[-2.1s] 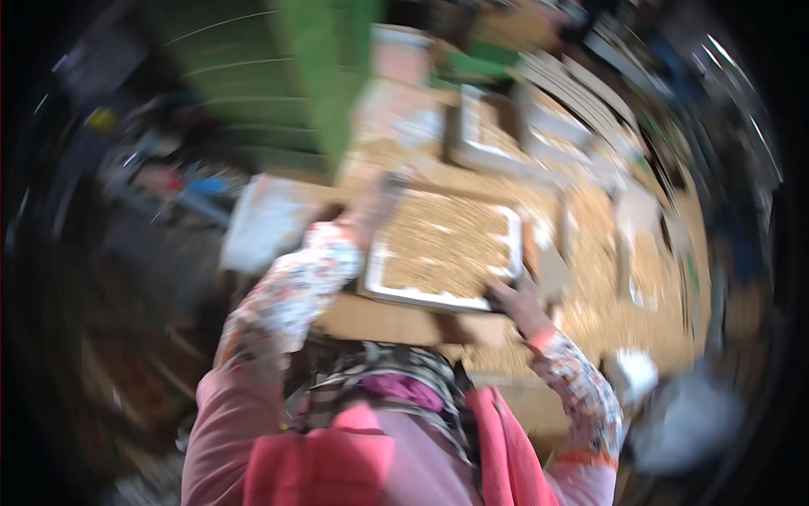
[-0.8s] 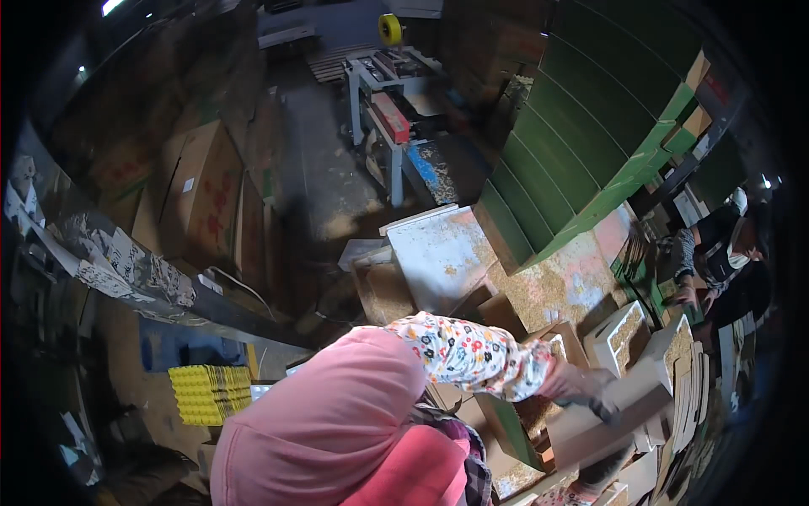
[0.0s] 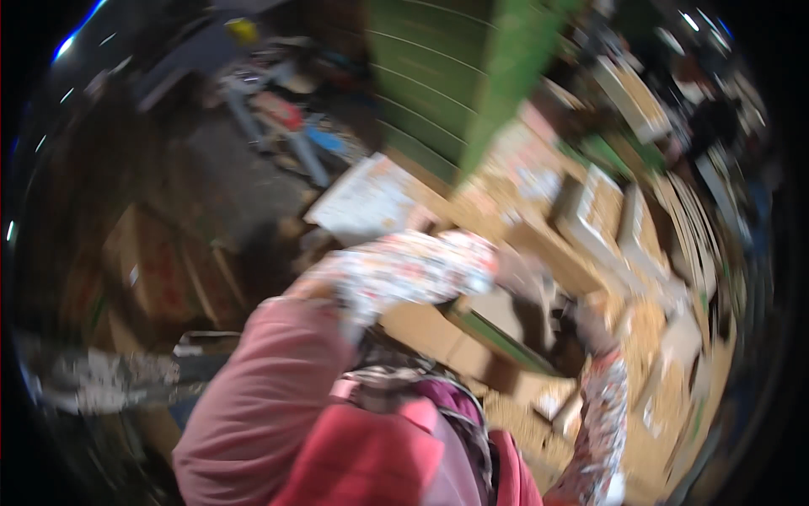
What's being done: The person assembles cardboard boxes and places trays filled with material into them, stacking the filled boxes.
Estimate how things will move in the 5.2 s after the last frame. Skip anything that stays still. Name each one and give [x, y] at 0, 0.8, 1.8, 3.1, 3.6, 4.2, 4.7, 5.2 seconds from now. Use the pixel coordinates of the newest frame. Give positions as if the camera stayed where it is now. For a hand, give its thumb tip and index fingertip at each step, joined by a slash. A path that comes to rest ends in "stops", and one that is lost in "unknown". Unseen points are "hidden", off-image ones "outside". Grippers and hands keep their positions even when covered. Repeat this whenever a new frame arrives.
green and brown cardboard box: [525, 312] [517, 296] [368, 181] stops
green and brown cardboard box: [436, 339] [436, 339] [508, 320] [517, 319] [534, 312] [492, 309] [499, 308] [528, 343]
white foam tray of husks: [666, 395] [666, 395] [666, 395] [666, 395] [666, 395] [659, 384] [659, 368] [585, 297]
flat cardboard sheet: [516, 316] [519, 276] [355, 174] stops
left hand: [521, 291]/[529, 285] [429, 268]/[416, 242] [458, 317]/[441, 276] [508, 289]/[489, 265] [536, 259]/[524, 211] [496, 241]/[518, 218] [495, 242]/[509, 210] [533, 222]/[538, 217]
right hand: [564, 316]/[561, 305] [551, 344]/[541, 334] [582, 384]/[596, 385] [577, 360]/[604, 344] [588, 326]/[584, 320] [646, 409]/[628, 423] [651, 400]/[639, 385] [619, 338]/[613, 329]

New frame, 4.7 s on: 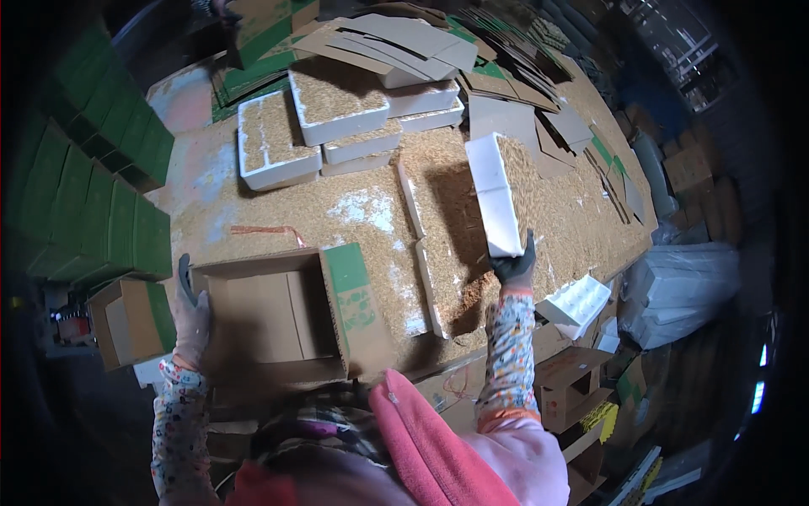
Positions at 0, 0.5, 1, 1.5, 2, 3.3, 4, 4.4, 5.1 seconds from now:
green and brown cardboard box: [278, 316] [302, 341] [270, 307] [273, 308] [265, 328] [139, 317] [130, 320] [113, 322] [113, 322]
green and brown cardboard box: [360, 316] [360, 316] [360, 316] [360, 316] [360, 316] [360, 316] [360, 316] [360, 316] [343, 271]
white foam tray of husks: [508, 196] [262, 288] [251, 320] [251, 320] hidden hidden hidden hidden hidden
flat cardboard sheet: hidden hidden [317, 56] [322, 45] [239, 324] [129, 328] [118, 327] [105, 328] [105, 328]
left hand: [201, 293]/[186, 258] [208, 245]/[214, 231] [221, 278]/[215, 253] [223, 263]/[212, 244] [284, 342]/[272, 323] [131, 355]/[126, 348] [139, 347]/[137, 342] [118, 499]/[123, 484] [201, 396]/[186, 383]
right hand: [534, 230]/[507, 226] [349, 278]/[347, 265] [369, 94]/[359, 65] [399, 56]/[392, 40] [296, 333]/[283, 291] [181, 295]/[190, 273] [177, 316]/[182, 302] [194, 391]/[208, 380] [372, 330]/[391, 315]

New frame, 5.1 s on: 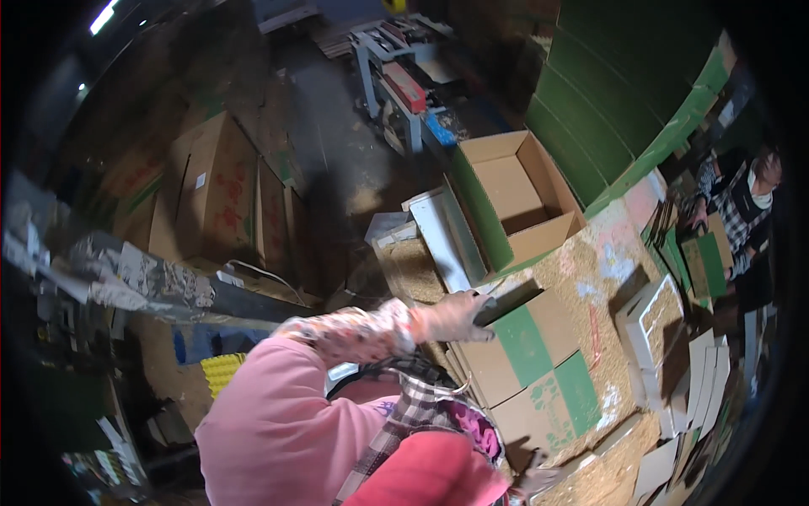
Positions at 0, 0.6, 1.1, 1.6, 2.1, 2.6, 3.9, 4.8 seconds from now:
green and brown cardboard box: [528, 379] [573, 375] [573, 390] [569, 397] [546, 370] [543, 352] [560, 373] [558, 386]
white foam tray of husks: [577, 490] [577, 490] [577, 490] [577, 490] [577, 490] [569, 484] [560, 369] hidden
flat cardboard sheet: hidden hidden hidden hidden hidden hidden [664, 340] [540, 374]
left hand: [487, 340]/[479, 309] [592, 318]/[590, 308] [558, 402]/[584, 356] [565, 378]/[562, 349] [569, 312]/[590, 291] [566, 298]/[581, 276] [567, 312]/[572, 299] [531, 329]/[546, 312]
right hand: [542, 450]/[547, 454] [632, 454]/[634, 450] [610, 418]/[623, 410] [594, 464]/[597, 444] [570, 458]/[580, 464] outside/[550, 502] [650, 388]/[661, 375] [573, 417]/[576, 408]

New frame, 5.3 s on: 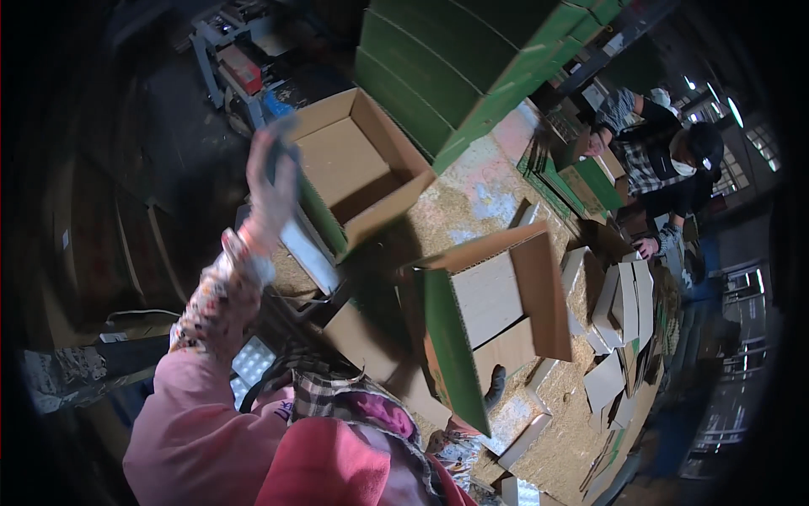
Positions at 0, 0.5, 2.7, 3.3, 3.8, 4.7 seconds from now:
green and brown cardboard box: [487, 316] [349, 147] stops
green and brown cardboard box: [379, 342] [379, 342] [444, 316] [436, 313] [455, 356] [479, 335]
white foam tray of husks: [562, 373] [562, 373] [562, 373] [548, 387] [538, 354] [443, 359]
flat cardboard sheet: [488, 299] [334, 126] stops
flat cardboard sheet: hidden hidden [620, 298] [620, 298] [620, 298] [488, 330]
left hand: [286, 164]/[292, 141] [285, 215]/[280, 203] [440, 262]/[463, 232] [433, 248]/[445, 219] [486, 257]/[491, 249] [470, 240]/[469, 226]
right hand: [497, 367]/[472, 348] [416, 252]/[417, 246] [513, 374]/[517, 366] [527, 411]/[526, 406] [559, 396]/[558, 377] [482, 381]/[478, 369]

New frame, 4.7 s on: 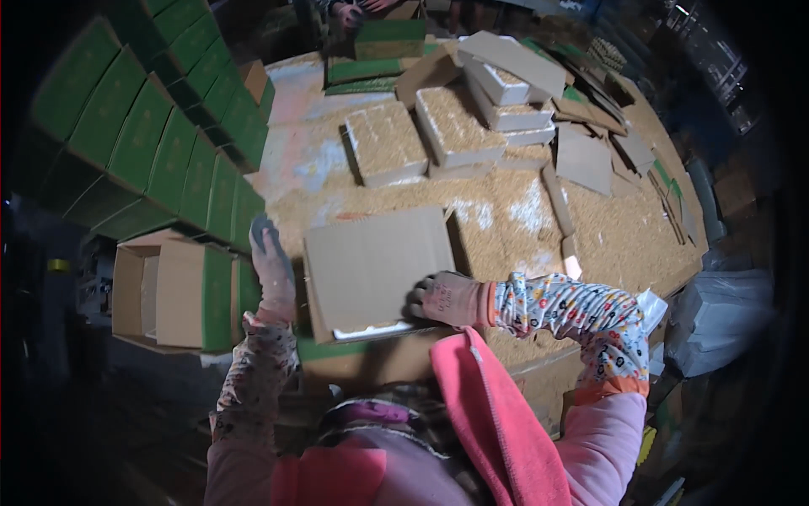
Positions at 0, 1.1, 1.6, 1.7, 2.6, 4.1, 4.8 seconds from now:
green and brown cardboard box: [379, 281] [359, 272] [163, 279] [167, 296] [145, 291] stops
green and brown cardboard box: [367, 364] [367, 364] [367, 364] [367, 364] [406, 325] [369, 322] [403, 331]
white foam tray of husks: [604, 257] [604, 257] [604, 257] [604, 257] [604, 257] [592, 274] [456, 280]
flat cardboard sheet: [379, 269] [332, 271] [134, 276] [130, 277] [122, 301] stops
left hand: [284, 237]/[281, 225] [168, 346]/[162, 325] [139, 340]/[144, 327] [143, 342]/[143, 337] [386, 346]/[367, 338] [306, 292]/[302, 262] [330, 235]/[354, 234]
right hand: [428, 308]/[416, 302] [438, 285]/[415, 276] [220, 293]/[206, 255] [257, 281]/[250, 258] [473, 235]/[476, 213] [593, 302]/[592, 304] [519, 285]/[511, 261]

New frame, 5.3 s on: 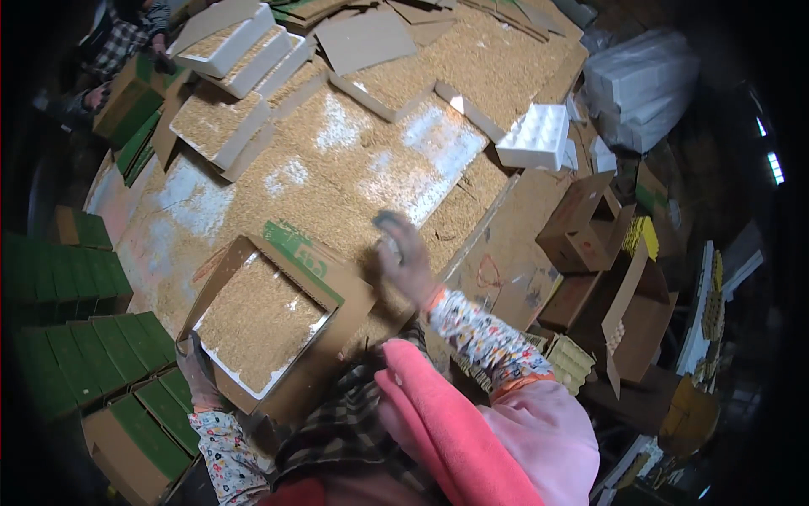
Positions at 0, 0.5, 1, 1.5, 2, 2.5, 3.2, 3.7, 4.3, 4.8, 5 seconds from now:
green and brown cardboard box: [263, 326] [265, 336] [275, 310] [266, 318] [266, 324] [251, 302] [109, 434] [109, 458] stops
green and brown cardboard box: [322, 297] [322, 297] [322, 297] [322, 297] [322, 297] [322, 297] [322, 297] [322, 297] [281, 282] [265, 267] [297, 244]
flat cardboard sheet: [465, 209] [485, 207] [363, 185] [260, 347] [244, 341] [219, 318] [111, 481] hidden hidden hidden hidden
left hand: [191, 332]/[186, 326] [191, 339]/[190, 337] [197, 318]/[191, 316] [284, 337]/[265, 307] [236, 383]/[237, 367] [200, 391]/[194, 374] [147, 486]/[138, 470] [174, 486]/[168, 491] [199, 404]/[191, 389] [237, 350]/[229, 348] [295, 394]/[283, 345]
right hand: [382, 248]/[381, 223] [480, 185]/[481, 186] [392, 157]/[380, 141] [273, 291]/[248, 256] [295, 263]/[295, 245] [288, 265]/[283, 262] [139, 412]/[126, 411] [130, 402]/[146, 394] [341, 227]/[360, 192] [226, 258]/[223, 197] [287, 227]/[298, 161]

